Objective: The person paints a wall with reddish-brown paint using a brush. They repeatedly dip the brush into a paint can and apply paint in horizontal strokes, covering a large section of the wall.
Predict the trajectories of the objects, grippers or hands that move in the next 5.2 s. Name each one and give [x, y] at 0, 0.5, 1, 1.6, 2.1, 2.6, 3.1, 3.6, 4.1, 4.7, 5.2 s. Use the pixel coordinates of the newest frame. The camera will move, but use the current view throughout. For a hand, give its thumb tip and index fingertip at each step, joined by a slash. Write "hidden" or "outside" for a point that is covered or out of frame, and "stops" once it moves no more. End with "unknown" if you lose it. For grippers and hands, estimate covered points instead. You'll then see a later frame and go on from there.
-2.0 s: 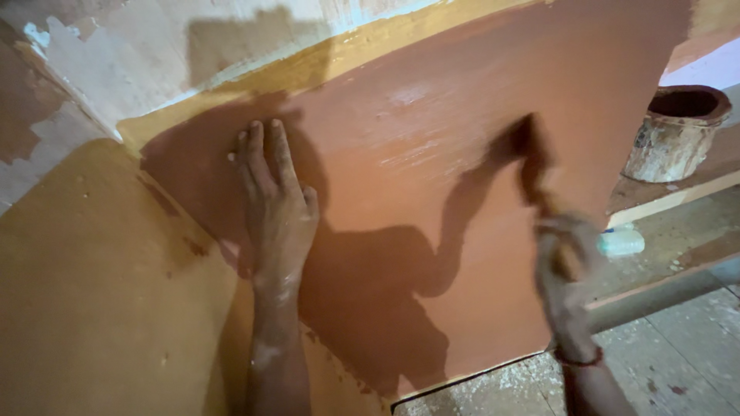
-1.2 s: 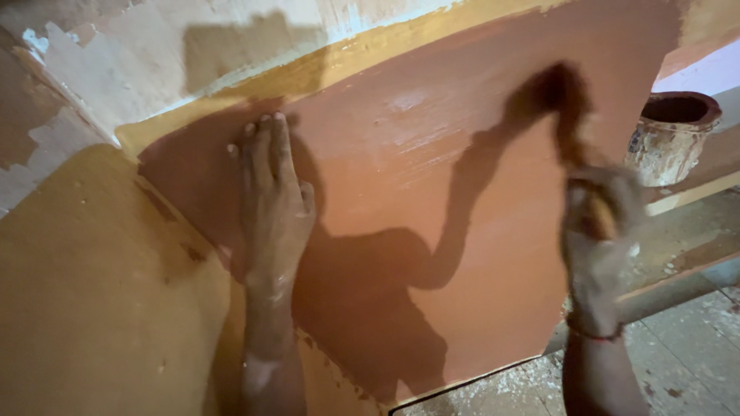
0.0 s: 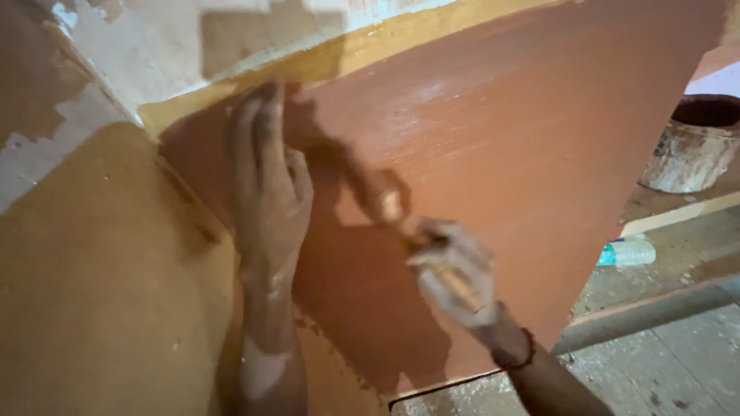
wooden-handled paintbrush: [402, 223] [533, 168] [392, 250] [592, 199] [383, 295] [577, 240] [426, 302] [572, 263] [510, 249] [428, 266] [649, 175]
left hand: [281, 147]/[274, 85] [294, 163]/[280, 99] [302, 160]/[289, 97] [308, 179]/[293, 115] [325, 185]/[319, 125] [340, 195]/[337, 138] [357, 196]/[347, 139] [356, 200]/[349, 144] [332, 156]/[318, 99] [329, 134]/[319, 78] [324, 117]/[326, 62]
right hand: [418, 266]/[413, 257] [539, 198]/[538, 192] [404, 301]/[400, 294] [578, 225]/[582, 223] [416, 332]/[408, 325] [571, 269]/[575, 263] [438, 334]/[439, 329] [573, 290]/[576, 282] [521, 286]/[521, 281] [460, 309]/[456, 300] [633, 203]/[639, 206]

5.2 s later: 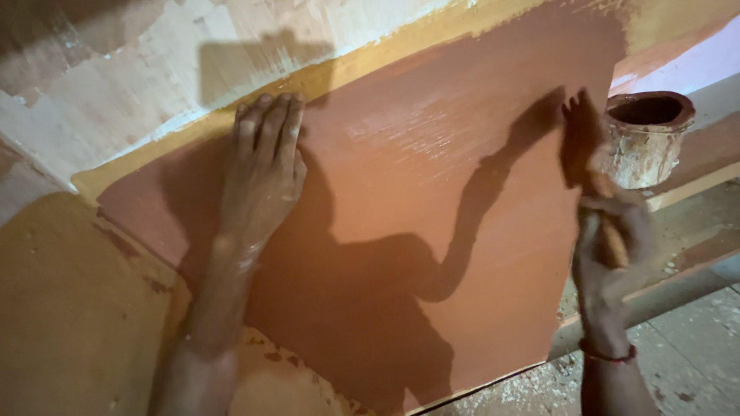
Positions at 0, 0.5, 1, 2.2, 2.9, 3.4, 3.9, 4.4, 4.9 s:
wooden-handled paintbrush: [595, 179] [455, 188] [549, 140] [376, 265] [537, 182] [571, 201] [467, 240] [637, 216] [463, 292]
left hand: [296, 149]/[293, 101] [330, 122]/[354, 82] [363, 127]/[394, 74] [332, 131]/[358, 78] [324, 127]/[357, 76] [326, 121]/[357, 69] [312, 136]/[351, 83] [315, 133]/[348, 84] [310, 143]/[348, 83]
right hand: [586, 206]/[590, 209] [479, 222]/[472, 217] [542, 167]/[542, 164] [411, 302]/[408, 295] [562, 219]/[553, 193] [569, 226]/[565, 225] [482, 284]/[482, 275] [630, 258]/[632, 253] [481, 325]/[485, 325]

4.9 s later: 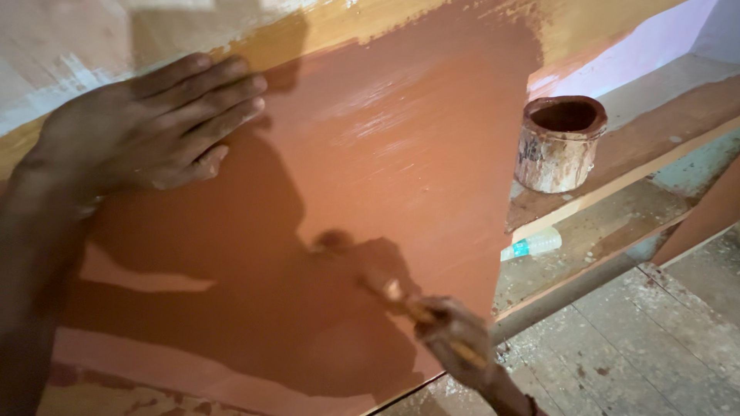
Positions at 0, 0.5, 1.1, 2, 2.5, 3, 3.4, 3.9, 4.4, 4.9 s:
wooden-handled paintbrush: [407, 303] [589, 201] [457, 213] [458, 175] [434, 194] [558, 154] [476, 206] [538, 204] [416, 287] [582, 216]
left hand: [220, 163]/[259, 94] [223, 157]/[258, 95] [218, 162]/[255, 98] [232, 150]/[271, 86] [236, 150]/[273, 82] [233, 145]/[269, 81] [236, 152]/[271, 86] [226, 156]/[264, 94] [219, 159]/[264, 100] [224, 159]/[257, 101]
right hand: [426, 336]/[429, 335] [587, 230]/[589, 230] [480, 250]/[474, 241] [482, 218]/[479, 218] [481, 253]/[462, 209] [581, 181]/[581, 174] [490, 243]/[489, 224] [548, 229]/[549, 227] [459, 316]/[446, 296] [575, 253]/[575, 256]

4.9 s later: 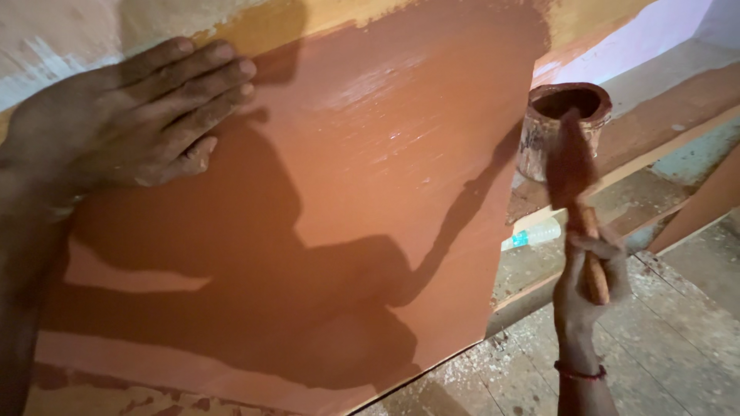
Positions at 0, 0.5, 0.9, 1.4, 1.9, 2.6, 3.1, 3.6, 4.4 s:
wooden-handled paintbrush: [580, 208] [386, 308] [568, 195] [401, 257] [554, 184] [579, 215] [400, 321] [582, 240] [522, 260]
left hand: [210, 150]/[244, 89] [208, 151]/[243, 85] [210, 150]/[245, 81] [215, 139]/[250, 72] [218, 138]/[246, 72] [206, 148]/[241, 87] [205, 148]/[240, 93] [206, 152]/[243, 91] [198, 148]/[234, 93]
right hand: [572, 245]/[573, 248] [414, 342]/[414, 337] [556, 235]/[560, 238] [428, 290]/[429, 274] [543, 209]/[543, 210] [575, 247]/[571, 243] [423, 353]/[420, 354] [580, 277]/[575, 277] [526, 292]/[528, 283]

